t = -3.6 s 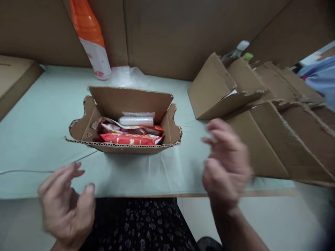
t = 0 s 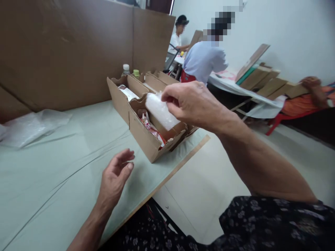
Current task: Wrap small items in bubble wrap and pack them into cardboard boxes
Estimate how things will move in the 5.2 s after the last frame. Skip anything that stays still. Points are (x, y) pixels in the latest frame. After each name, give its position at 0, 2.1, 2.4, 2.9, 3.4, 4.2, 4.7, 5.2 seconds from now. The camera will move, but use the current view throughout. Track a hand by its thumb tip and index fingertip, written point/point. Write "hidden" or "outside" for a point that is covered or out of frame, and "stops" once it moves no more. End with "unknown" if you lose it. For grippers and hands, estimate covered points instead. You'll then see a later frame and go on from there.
bubble wrap bundle: (160, 111) (106, 148) (97, 162) (9, 110) (54, 107) stops
bubble wrap roll: hidden (193, 73) (118, 146) (26, 108) (44, 107) stops
folded bubble wrap piece: hidden hidden hidden hidden hidden (130, 71) (55, 116) (55, 116)
left hand: (133, 162)/(129, 151) (107, 154)/(105, 150) (102, 166)/(103, 159) (33, 120)/(39, 123) (83, 138)/(82, 137) (83, 139)/(83, 137) (84, 140)/(84, 138) (99, 134)/(100, 131)
right hand: (165, 107)/(157, 107) (189, 68)/(188, 59) (112, 132)/(100, 125) (143, 84)/(139, 85) (134, 101)/(136, 103) (115, 57)/(115, 60) (147, 81)/(145, 81) unknown

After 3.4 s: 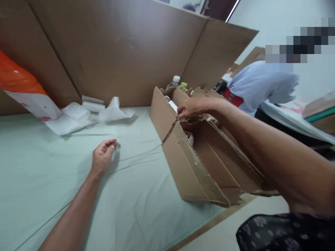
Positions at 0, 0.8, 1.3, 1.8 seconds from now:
folded bubble wrap piece: hidden (182, 85) (98, 113) (98, 113)
left hand: (116, 145)/(114, 141) (116, 145)/(116, 142) (116, 146)/(116, 143) (132, 144)/(132, 140)
right hand: (177, 119)/(179, 121) (186, 71)/(181, 75) (202, 100)/(198, 99) unknown

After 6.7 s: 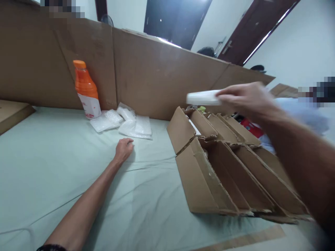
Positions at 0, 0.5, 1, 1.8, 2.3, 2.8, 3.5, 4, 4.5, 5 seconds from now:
open cardboard box with red snack packets: (215, 178) (215, 178) (215, 178) (215, 178) (215, 178) (200, 181) (122, 181) (81, 154) (81, 148) (82, 146)
small bubble wrap roll: (204, 98) (144, 120) (142, 118) (140, 117) stops
left hand: (134, 141)/(131, 139) (114, 152)/(119, 150) (115, 151)/(119, 150) (114, 151)/(119, 149) (116, 156)/(118, 155) (115, 167)/(115, 156) (88, 202)/(82, 186) (59, 174)/(52, 170) unknown
right hand: (219, 94)/(216, 98) (139, 121)/(143, 120) unknown

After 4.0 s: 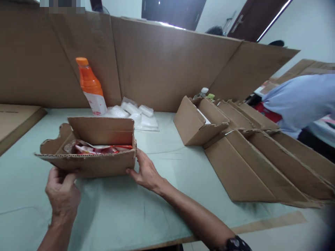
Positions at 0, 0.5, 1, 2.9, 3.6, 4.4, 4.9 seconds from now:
open cardboard box with red snack packets: (94, 150) (94, 144) (94, 143) (83, 138) stops
long bubble wrap strip: hidden hidden hidden (159, 147) (205, 179) (139, 197) (149, 176)
right hand: (129, 171)/(129, 149) (144, 149)/(134, 144) (134, 104)/(134, 105) (168, 160)/(163, 158) (274, 168)/(281, 164) unknown

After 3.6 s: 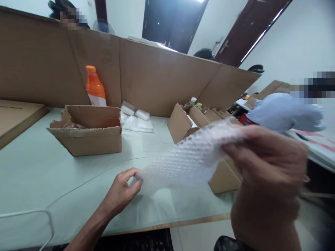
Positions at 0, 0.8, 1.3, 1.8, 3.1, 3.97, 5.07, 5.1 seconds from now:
open cardboard box with red snack packets: (92, 131) (92, 131) (92, 131) (92, 131) (92, 131) (92, 131) (86, 125) (86, 125)
long bubble wrap strip: (186, 159) (135, 187) (144, 168) (136, 170) (132, 180) (133, 194) hidden hidden
left hand: (141, 179)/(141, 183) (121, 217)/(122, 211) (135, 170)/(135, 169) (121, 194)/(131, 186) (125, 194)/(128, 183) (129, 193)/(124, 174) (82, 146)/(78, 133) (82, 146)/(71, 133)

